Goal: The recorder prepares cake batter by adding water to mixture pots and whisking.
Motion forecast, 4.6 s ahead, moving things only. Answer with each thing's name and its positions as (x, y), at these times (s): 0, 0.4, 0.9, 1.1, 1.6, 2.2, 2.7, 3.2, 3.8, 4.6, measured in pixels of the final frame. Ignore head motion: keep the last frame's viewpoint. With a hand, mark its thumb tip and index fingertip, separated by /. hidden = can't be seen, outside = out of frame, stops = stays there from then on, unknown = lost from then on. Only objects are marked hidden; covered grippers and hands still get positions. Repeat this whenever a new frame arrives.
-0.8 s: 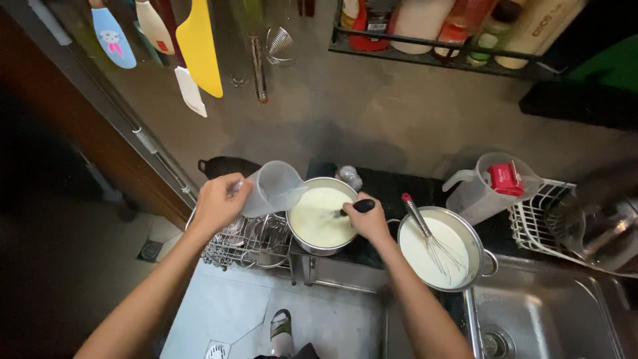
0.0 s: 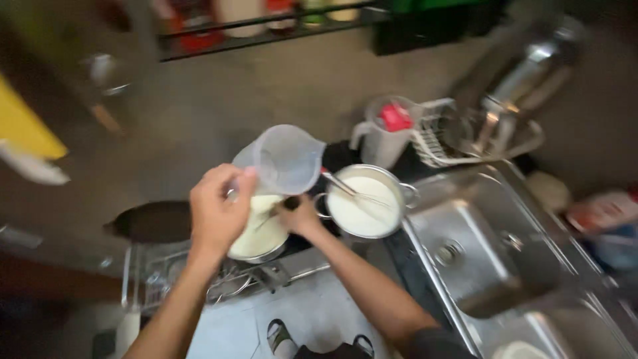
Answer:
clear plastic measuring cup: (279, 162) (496, 181) outside outside hidden hidden hidden hidden hidden hidden
black-handled whisk: (274, 211) (281, 213) hidden hidden hidden hidden (267, 215) (226, 222) (222, 214) (223, 226)
red-handled whisk: (354, 194) (354, 194) (354, 194) (354, 194) (354, 194) (354, 194) (344, 189) (372, 190) (379, 191) (397, 199)
left hand: (252, 177)/(245, 186) (493, 221)/(493, 215) outside outside outside outside (275, 211)/(275, 192) (231, 221)/(226, 213) (218, 208)/(215, 208) (212, 213)/(211, 215)
right hand: (279, 201)/(287, 193) (278, 209)/(285, 212) (319, 209)/(323, 208) (349, 217)/(352, 216) (433, 256)/(436, 252) (388, 253)/(383, 249) (334, 186)/(342, 172) (378, 174)/(392, 173) (390, 184)/(392, 194) (405, 182)/(406, 193)

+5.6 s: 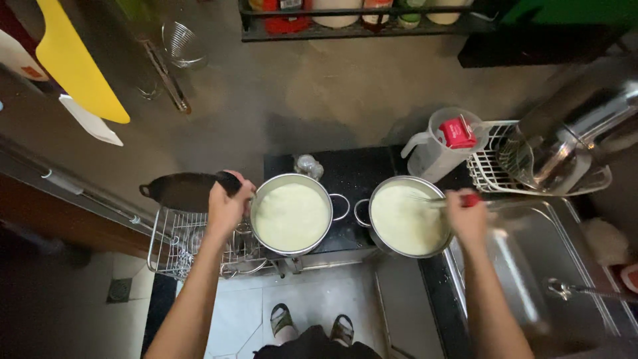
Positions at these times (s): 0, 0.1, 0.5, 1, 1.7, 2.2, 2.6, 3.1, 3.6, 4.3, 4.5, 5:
black-handled whisk: (250, 195) (262, 201) (268, 210) (267, 207) (271, 217) (254, 216) (257, 204) (247, 207) (264, 211) (251, 198) (256, 211) (270, 209)
red-handled whisk: (440, 203) (430, 211) (449, 211) (431, 214) (450, 206) (447, 220) (445, 206) (460, 209) (446, 216) (442, 199) (453, 210) (431, 212)
left hand: (255, 189)/(252, 187) (259, 193)/(256, 192) (264, 199)/(260, 197) (262, 200)/(264, 200) (268, 207)/(270, 206) (242, 197)/(250, 209) (251, 188)/(258, 202) (245, 184)/(247, 201) (255, 184)/(260, 202) (253, 181)/(262, 199) (250, 184)/(257, 199) (260, 182)/(266, 197)
right hand: (448, 196)/(448, 204) (443, 200)/(441, 209) (454, 196)/(456, 206) (438, 199)/(440, 206) (449, 195)/(454, 202) (453, 206)/(455, 219) (448, 199)/(450, 208) (457, 200)/(459, 209) (446, 200)/(451, 207) (446, 192)/(448, 202) (457, 197)/(460, 206) (436, 199)/(437, 205)

